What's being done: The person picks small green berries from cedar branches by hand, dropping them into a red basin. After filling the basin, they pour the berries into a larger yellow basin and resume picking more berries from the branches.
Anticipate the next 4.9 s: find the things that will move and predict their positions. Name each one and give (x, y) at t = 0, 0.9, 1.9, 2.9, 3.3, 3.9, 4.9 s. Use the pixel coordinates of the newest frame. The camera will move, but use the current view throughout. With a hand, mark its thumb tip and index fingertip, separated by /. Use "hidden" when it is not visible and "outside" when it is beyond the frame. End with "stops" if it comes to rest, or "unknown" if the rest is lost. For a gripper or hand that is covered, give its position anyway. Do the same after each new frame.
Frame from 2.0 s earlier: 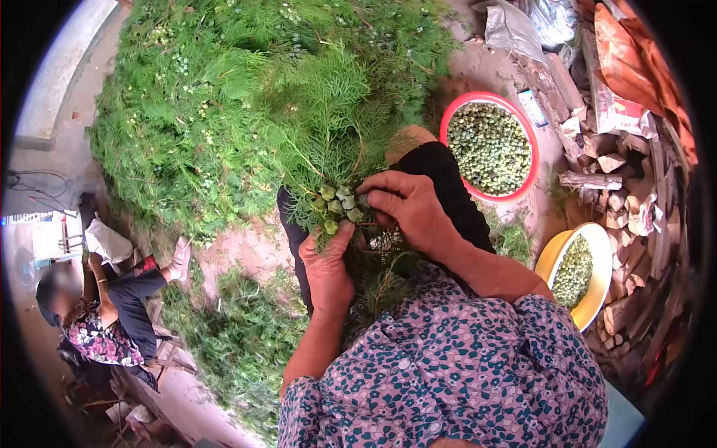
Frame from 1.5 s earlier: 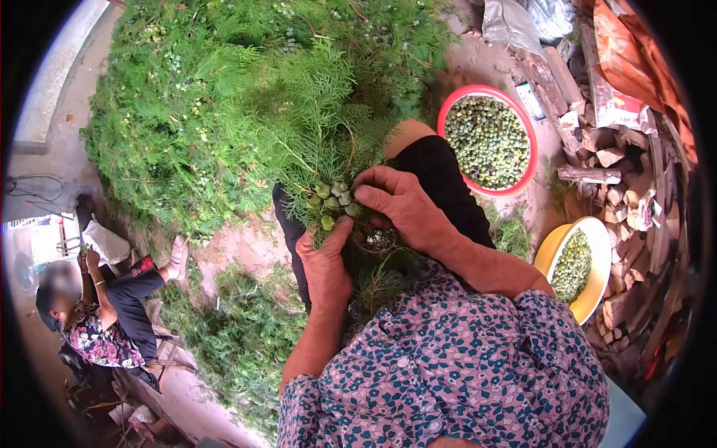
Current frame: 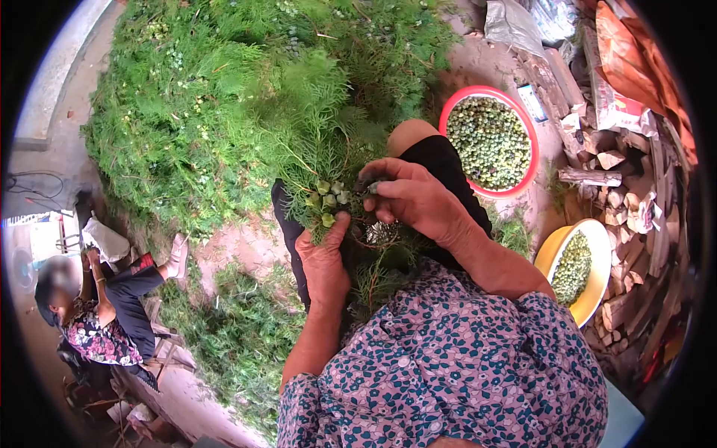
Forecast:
cedar branch: (323, 166) (319, 167) (338, 169) (326, 169) (328, 167) (335, 166) (342, 170)
left hand: (344, 216)/(339, 209) (348, 218)/(341, 206) (344, 233)/(348, 210) (344, 211)/(350, 204) (341, 208)/(346, 200) (352, 212)/(358, 209) (351, 215)/(356, 210)
right hand: (380, 180)/(365, 173) (379, 181)/(371, 180) (364, 222)/(365, 205) (355, 197)/(356, 192) (367, 190)/(362, 189) (358, 195)/(358, 191) (368, 194)/(362, 190)

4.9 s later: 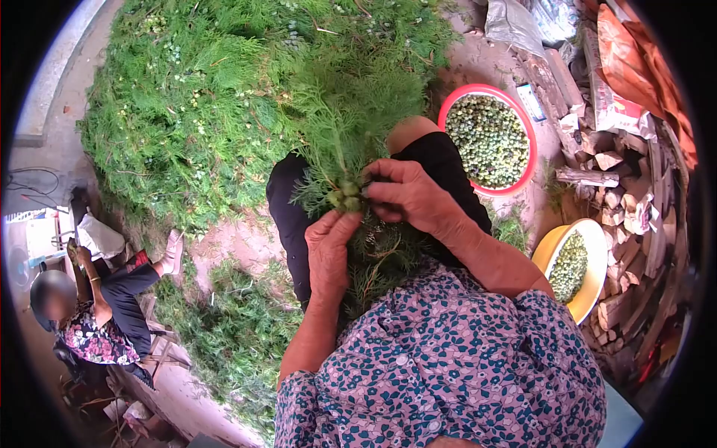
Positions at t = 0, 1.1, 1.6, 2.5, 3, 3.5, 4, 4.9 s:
cedar branch: (343, 166) (338, 162) (346, 161) (355, 157) (352, 160) (361, 149) (346, 153) (325, 162)
handful of green berries: hidden hidden hidden hidden (386, 172) (511, 141) hidden hidden
left hand: (351, 211)/(357, 207) (343, 206)/(350, 216) (356, 211)/(354, 222) (364, 216)/(359, 219) (357, 209)/(357, 218) (355, 208)/(356, 201) (342, 206)/(342, 195) (331, 205)/(324, 196)
right hand: (369, 190)/(363, 186) (370, 193)/(362, 193) (362, 195)/(356, 176) (355, 198)/(353, 179) (390, 152)/(379, 163) (518, 126)/(513, 127) (513, 139)/(526, 135) (361, 189)/(356, 182)

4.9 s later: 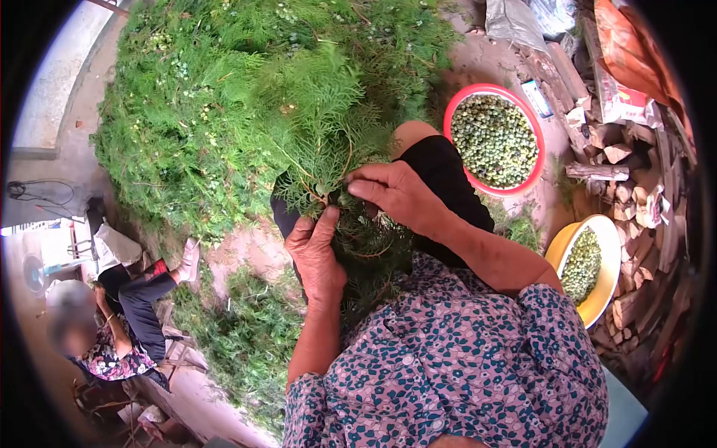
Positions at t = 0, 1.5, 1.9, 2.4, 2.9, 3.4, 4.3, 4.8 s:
cedar branch: (325, 170) (343, 187) (352, 189) (355, 184) (350, 181) (351, 182) (354, 185) (306, 189)
left hand: (332, 211)/(325, 202) (316, 211)/(321, 208) (336, 220)/(334, 225) (334, 217)/(326, 214) (323, 220)/(324, 211) (323, 216)/(326, 210) (324, 220)/(320, 210) (263, 216)/(261, 199)
right hand: (359, 195)/(355, 188) (367, 183)/(359, 170) (383, 212)/(368, 204) (367, 225)/(348, 199) (366, 220)/(346, 198) (353, 220)/(338, 199) (361, 221)/(347, 199) (380, 158)/(357, 148)

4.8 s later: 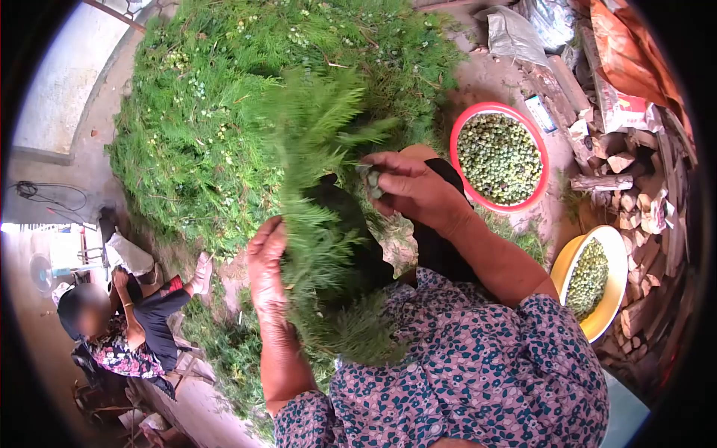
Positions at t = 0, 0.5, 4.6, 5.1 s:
cedar branch: (319, 207) (189, 252) hidden hidden
left hand: (281, 231)/(278, 216) (186, 258)/(196, 228) (211, 304)/(211, 298) (245, 147)/(246, 143)
right hand: (386, 180)/(365, 170) (499, 137)/(497, 133) (381, 158)/(393, 159) (364, 151)/(367, 146)

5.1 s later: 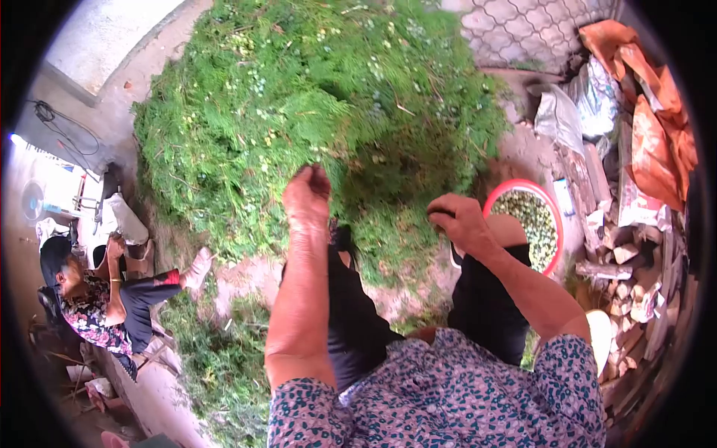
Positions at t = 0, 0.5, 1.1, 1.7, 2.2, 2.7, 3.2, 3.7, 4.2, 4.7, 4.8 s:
cedar branch with berries: hidden (255, 91) (250, 95) (259, 99) (290, 85) (291, 81) (289, 81) (277, 95) (292, 103) (325, 96) (329, 97)
left hand: (304, 168)/(305, 164) (274, 153)/(273, 151) (245, 163)/(248, 160) (241, 164)/(244, 160) (245, 162)/(248, 158) (252, 157)/(254, 153) (252, 153)/(255, 149) (264, 129)/(290, 127) (300, 127)/(291, 120) (318, 121)/(316, 123) (321, 123)/(319, 124)
right hand: (432, 215)/(434, 209) (326, 139)/(322, 138) (260, 105)/(265, 103) (284, 101)/(286, 104) (346, 82)/(348, 84) (342, 85)/(354, 83) (310, 99)/(314, 101) (320, 119)/(317, 113) (349, 151)/(331, 138) (364, 110)/(356, 113) (363, 112)/(358, 112)

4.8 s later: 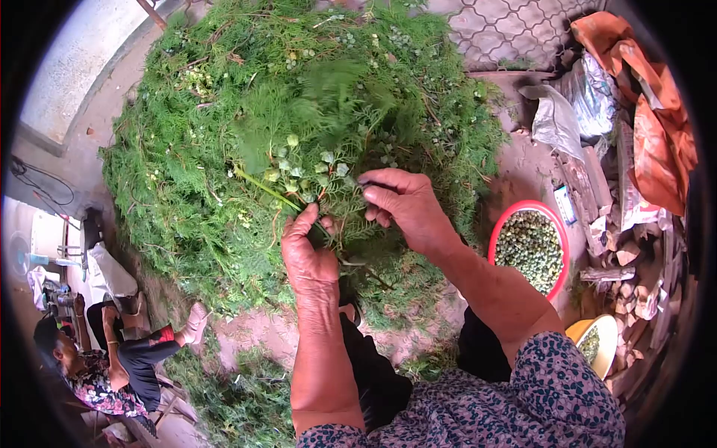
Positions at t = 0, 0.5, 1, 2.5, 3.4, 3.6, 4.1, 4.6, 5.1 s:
cedar branch with berries: (314, 162) (336, 153) (338, 155) (352, 155) (353, 153) (364, 149) (371, 150) (388, 153) (366, 145)
left hand: (310, 205)/(307, 204) (365, 203)/(338, 190) (369, 204)/(349, 193) (386, 203)/(362, 191) (377, 208)/(368, 202) (373, 202)/(373, 202) (380, 201)/(376, 202) (384, 203)/(378, 202) (371, 200)/(380, 206)
right hand: (367, 193)/(358, 189) (375, 191)/(369, 177) (382, 183)/(375, 196) (386, 193)/(385, 187) (407, 174)/(399, 165) (390, 194)/(389, 187) (398, 186)/(394, 191) (396, 191)/(395, 196) (409, 180)/(400, 179)

